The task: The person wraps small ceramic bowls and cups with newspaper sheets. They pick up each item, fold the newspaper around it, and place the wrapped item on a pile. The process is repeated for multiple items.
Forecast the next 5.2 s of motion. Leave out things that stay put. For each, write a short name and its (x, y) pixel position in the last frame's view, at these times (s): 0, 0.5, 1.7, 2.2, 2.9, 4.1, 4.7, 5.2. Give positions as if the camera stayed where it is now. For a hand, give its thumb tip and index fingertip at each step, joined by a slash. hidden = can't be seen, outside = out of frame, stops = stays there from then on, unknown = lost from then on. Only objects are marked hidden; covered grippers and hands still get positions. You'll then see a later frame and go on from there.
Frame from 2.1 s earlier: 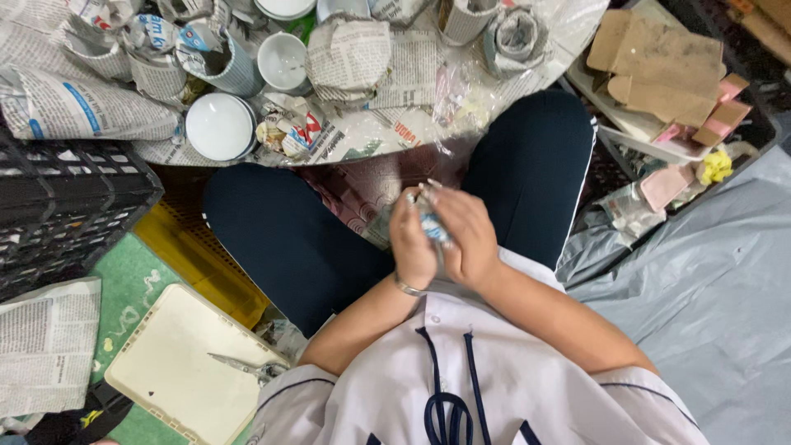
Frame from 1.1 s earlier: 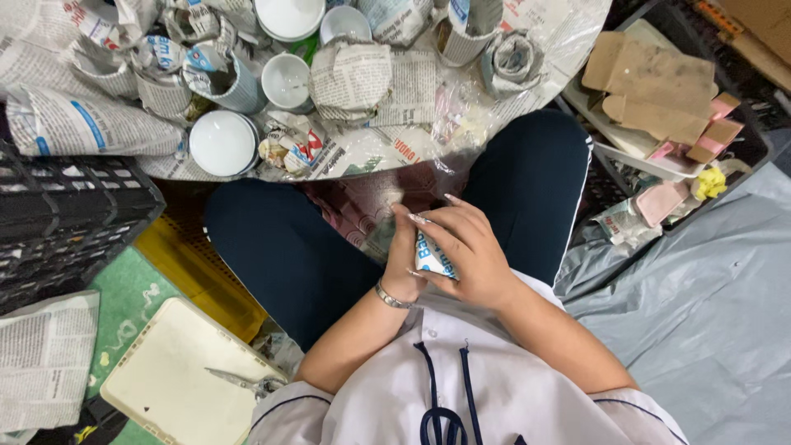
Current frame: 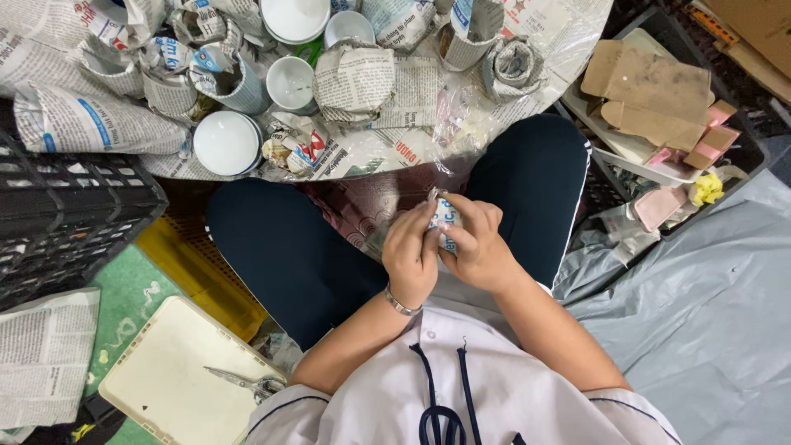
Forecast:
small cup wrapped in blue-lettered newspaper: (444, 222) (430, 231) (444, 242) (429, 248) (447, 208) (468, 191) (435, 183) (447, 186)
left hand: (430, 222)/(426, 197) (408, 208)/(439, 190) (427, 228)/(453, 223) (413, 223)/(426, 226) (435, 177)/(438, 149) (460, 216)/(463, 162) (404, 188)/(436, 150) (416, 178)/(442, 142)
right hand: (437, 238)/(443, 225) (419, 258)/(427, 234) (425, 269)/(429, 235) (441, 247)/(433, 205) (454, 200)/(448, 188) (484, 174)/(469, 166) (465, 183)/(453, 169) (473, 186)/(472, 180)

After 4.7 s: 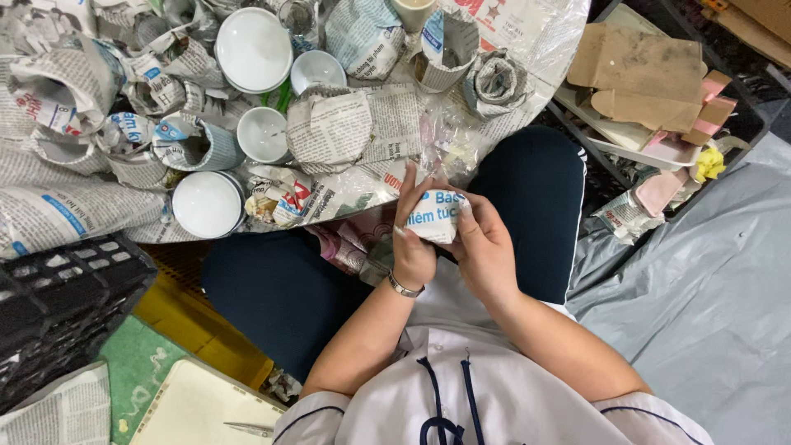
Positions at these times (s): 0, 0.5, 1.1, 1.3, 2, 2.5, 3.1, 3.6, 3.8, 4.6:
small cup wrapped in blue-lettered newspaper: (435, 216) (446, 218) outside outside outside hidden hidden hidden hidden hidden
loose torn newspaper sheet: (392, 121) (392, 121) (392, 121) (392, 121) (392, 121) (395, 124) (399, 128) (394, 126) (391, 129) (408, 157)
left hand: (405, 232)/(432, 181) (416, 222)/(436, 173) (439, 248)/(438, 214) (452, 248)/(453, 213) (459, 250)/(454, 214) (458, 246)/(448, 214) (394, 214)/(392, 200) (389, 208)/(388, 195) (386, 206)/(382, 190) (377, 202)/(373, 185)
right hand: (466, 210)/(451, 195) (475, 211)/(473, 204) outside outside outside unknown

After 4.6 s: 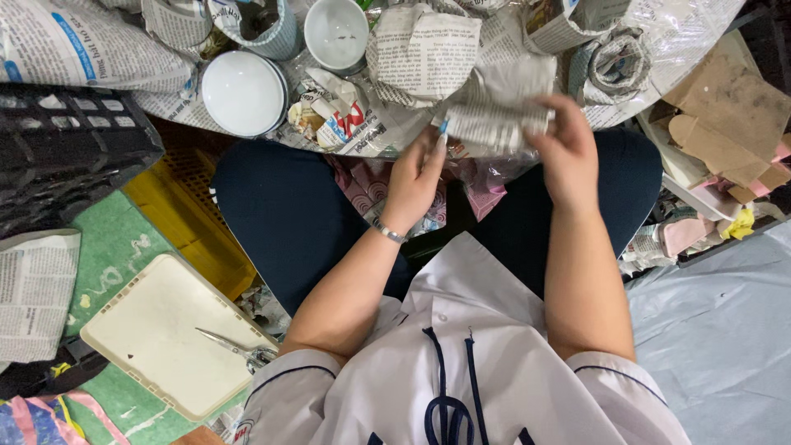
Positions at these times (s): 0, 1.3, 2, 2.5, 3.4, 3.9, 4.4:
loose torn newspaper sheet: (497, 109) (506, 144) (536, 126) (612, 239) (584, 264) (590, 243) (593, 245)
small white ceramic bowl: (241, 93) (241, 93) (241, 93) (241, 93) (241, 93) (240, 86) (213, 92)
left hand: (440, 147)/(439, 127) (435, 165)/(446, 157) (479, 196)/(480, 190) (483, 224)/(471, 198) (349, 169)/(342, 166) (226, 103)/(212, 122) (185, 110)/(193, 121)
right hand: (527, 135)/(534, 96) (557, 131)/(573, 111) (607, 120)/(631, 101) (645, 213)/(651, 194) (650, 221)/(654, 204) (637, 210)/(641, 199) (643, 217)/(664, 208)

